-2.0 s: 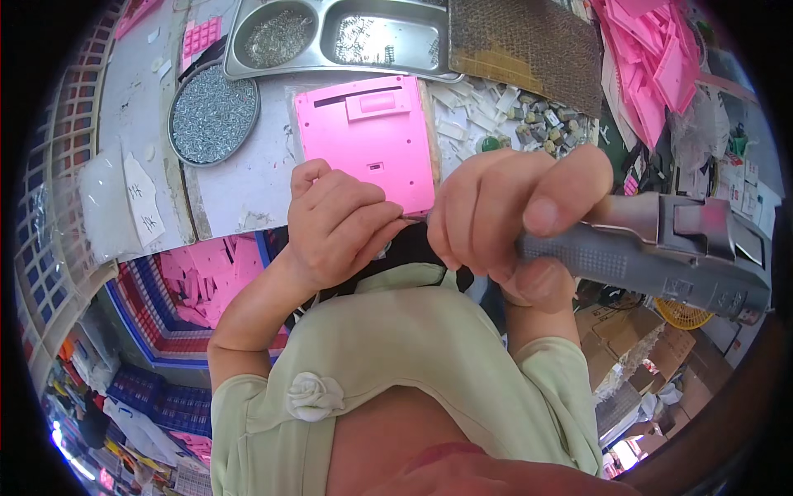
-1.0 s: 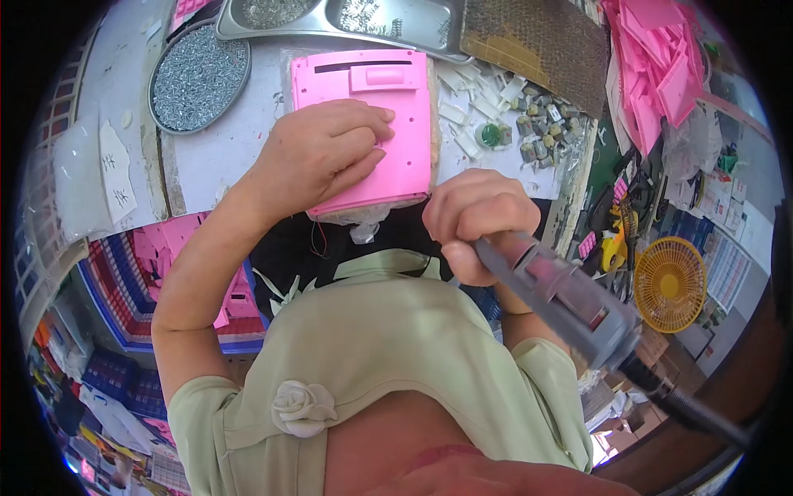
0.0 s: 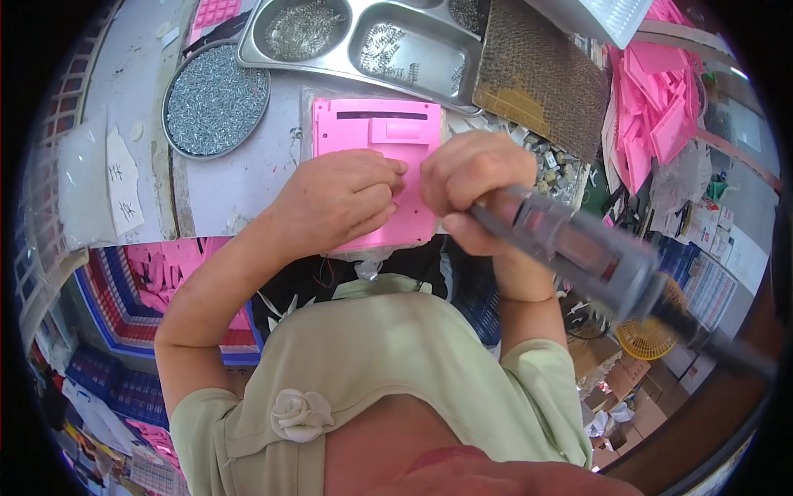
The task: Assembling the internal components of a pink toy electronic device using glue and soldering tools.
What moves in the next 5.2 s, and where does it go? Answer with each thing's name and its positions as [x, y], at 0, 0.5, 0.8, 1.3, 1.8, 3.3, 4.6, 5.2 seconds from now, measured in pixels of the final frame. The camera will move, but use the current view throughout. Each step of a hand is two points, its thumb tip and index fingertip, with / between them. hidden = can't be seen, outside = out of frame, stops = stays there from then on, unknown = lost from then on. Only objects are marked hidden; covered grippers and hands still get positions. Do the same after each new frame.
grey electric screwdriver: [570, 248] [580, 126] [673, 213] [572, 225] [519, 61] [519, 232] [457, 336] [553, 271]
left hand: [391, 209]/[384, 198] [384, 216]/[388, 205] [379, 208]/[374, 203] [330, 192]/[326, 183] [229, 118]/[223, 110] [315, 192]/[307, 178] [310, 235]/[323, 210] [319, 219]/[343, 195]
right hand: [444, 223]/[468, 210] [430, 113]/[462, 102] [583, 230]/[584, 135] [357, 273]/[368, 168] [341, 71]/[338, 35] [314, 256]/[306, 173] [315, 326]/[324, 279] [400, 293]/[393, 213]

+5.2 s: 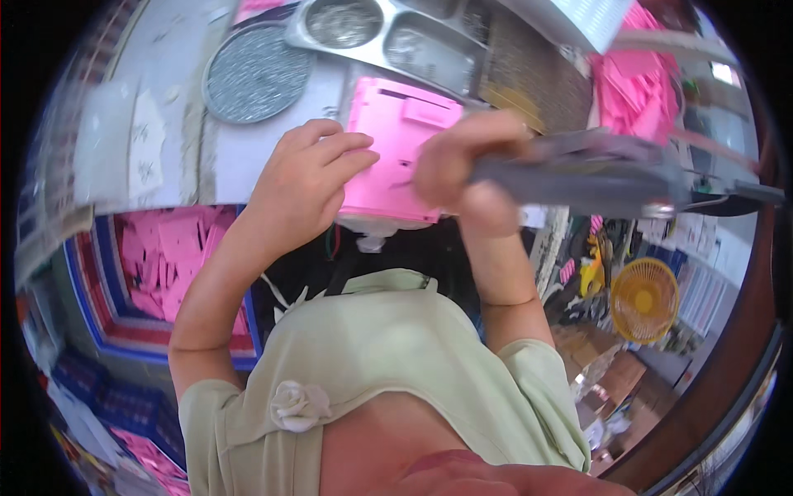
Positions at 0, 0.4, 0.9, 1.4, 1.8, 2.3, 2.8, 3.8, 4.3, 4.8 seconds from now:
grey electric screwdriver: [570, 180] [598, 160] [591, 164] [590, 159] [604, 173] [609, 234] [646, 198] [611, 6] stops
closed pink toy case: [396, 151] [387, 149] [387, 148] [386, 150] [387, 150] [393, 149] [150, 268] hidden hidden hidden
open pink housing with circuit board: hidden outside outside outside outside outside outside outside [454, 137] [433, 152]
left hand: [347, 182]/[373, 158] [402, 176]/[427, 151] [402, 174]/[427, 150] [404, 176]/[427, 150] [404, 176]/[426, 151] [411, 155]/[428, 131] [158, 297]/[156, 289] outside [348, 221]/[369, 205] [360, 224]/[376, 213]
right hand: [452, 200]/[442, 139] [516, 129]/[528, 102] [510, 130]/[515, 105] [512, 132]/[511, 93] [510, 140]/[519, 114] [524, 206]/[530, 172] [600, 184]/[603, 137] [488, 160]/[497, 126] [437, 114]/[421, 90] [430, 154]/[440, 121]

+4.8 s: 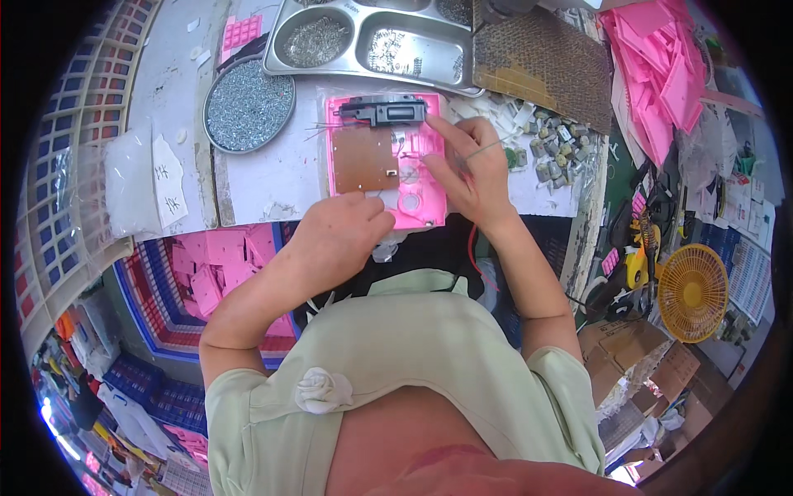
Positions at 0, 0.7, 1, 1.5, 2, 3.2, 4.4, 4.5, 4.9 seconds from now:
left hand: [371, 232]/[383, 220] [388, 232]/[390, 216] [393, 250]/[406, 231] [352, 264]/[346, 258] [347, 239]/[345, 226] [346, 234]/[343, 223] [341, 239]/[340, 224] [340, 241]/[338, 225] [372, 58]/[371, 53]
right hand: [429, 153]/[431, 118] [441, 209]/[427, 191] [421, 243]/[404, 204] [358, 239]/[352, 220] [510, 72]/[516, 62] [646, 18]/[637, 6] [456, 192]/[460, 168] [474, 183]/[481, 158] [494, 179]/[504, 163]

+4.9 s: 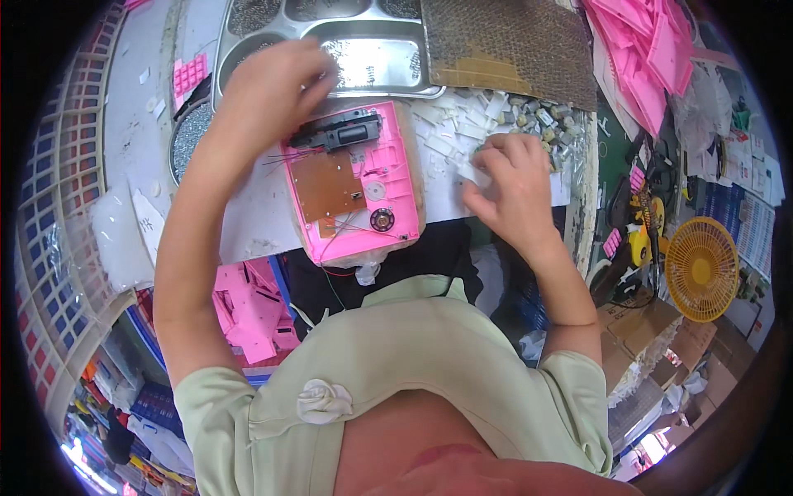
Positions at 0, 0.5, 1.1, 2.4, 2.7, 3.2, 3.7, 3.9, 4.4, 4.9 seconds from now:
white plastic latch piece: [473, 175] [488, 170] [447, 153] [479, 186] [486, 186] [477, 192] [392, 190] stops
left hand: [322, 77]/[320, 72] [366, 46]/[366, 32] [363, 73]/[360, 65] [379, 180]/[381, 167] [379, 207]/[386, 195] [380, 215]/[387, 207] [348, 165]/[353, 158] [343, 175]/[346, 153] stops
right hand: [473, 182]/[482, 165] [480, 183]/[492, 159] [444, 162]/[450, 139] [474, 198]/[471, 167] [478, 202]/[479, 169] [467, 207]/[472, 176] [410, 201]/[402, 183] [403, 198]/[397, 178] [404, 203]/[395, 176] [409, 195]/[403, 178]

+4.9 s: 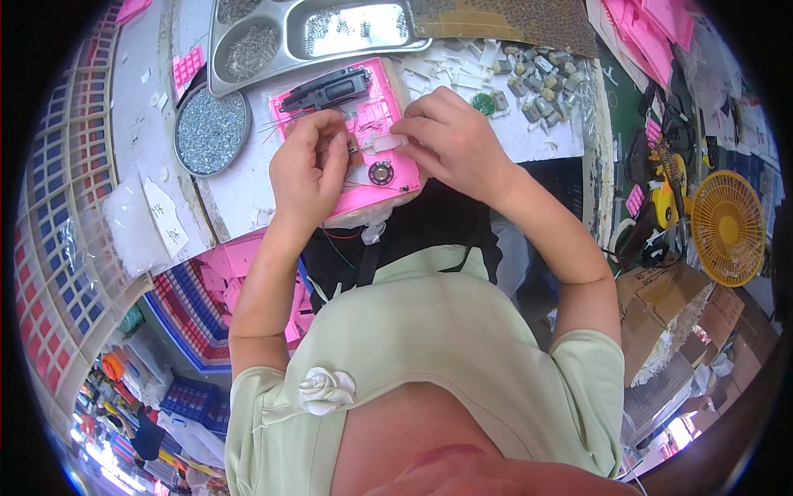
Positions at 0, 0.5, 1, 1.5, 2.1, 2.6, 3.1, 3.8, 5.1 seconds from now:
white plastic latch piece: [385, 143] [372, 144] [385, 140] [385, 140] [385, 140] [385, 140] [368, 141] hidden [383, 140]
small silver motor: hidden hidden hidden hidden hidden hidden hidden [510, 114] [555, 129]
left hand: [341, 136]/[339, 121] [345, 142]/[346, 128] [351, 154]/[363, 139] [345, 152]/[354, 139] [352, 154]/[360, 140] [350, 160]/[348, 146] [371, 147]/[366, 123] [381, 163]/[385, 143] [500, 25]/[498, 16]
right hand: [406, 150]/[396, 131] [394, 151]/[380, 129] [633, 265]/[643, 265] [621, 222]/[646, 231] [690, 317]/[711, 326] [514, 111]/[510, 90] [390, 137]/[385, 120] [500, 123]/[508, 102] [573, 132]/[565, 124]

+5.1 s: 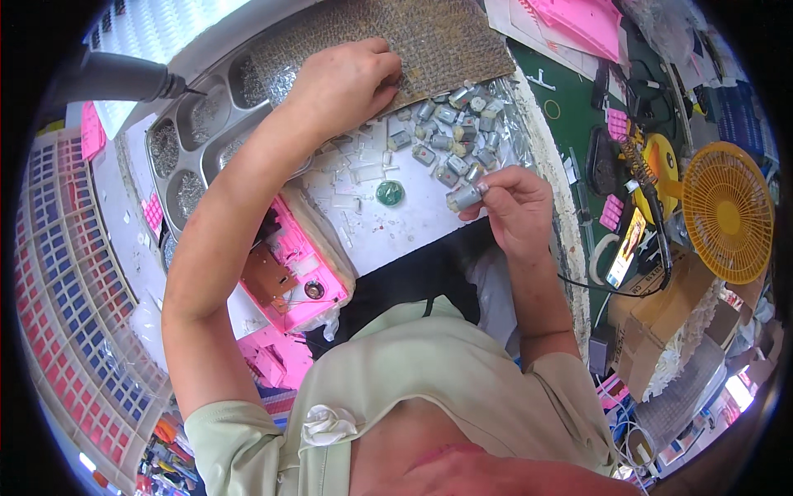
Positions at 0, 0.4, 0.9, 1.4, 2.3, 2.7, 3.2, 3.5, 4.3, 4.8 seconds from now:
small silver motor: [465, 197] [462, 205] [450, 176] [400, 183] [426, 201] [376, 249] [366, 258] [346, 282] [315, 286] [315, 205]
left hand: [389, 88]/[383, 77] [389, 85]/[377, 78] [391, 77]/[377, 68] [276, 218]/[271, 208] [349, 284]/[349, 273] [360, 276]/[343, 253] [353, 283]/[332, 263] [332, 290]/[319, 288] [303, 296]/[285, 290] [314, 253]/[304, 242]
right hand: [486, 193]/[477, 185] [484, 200]/[477, 190] [470, 191]/[466, 183] [416, 194]/[398, 162] [426, 222]/[422, 178] [382, 272]/[366, 228] [370, 280]/[357, 238] [362, 288]/[330, 268] [337, 290]/[307, 288] [325, 216]/[307, 193]

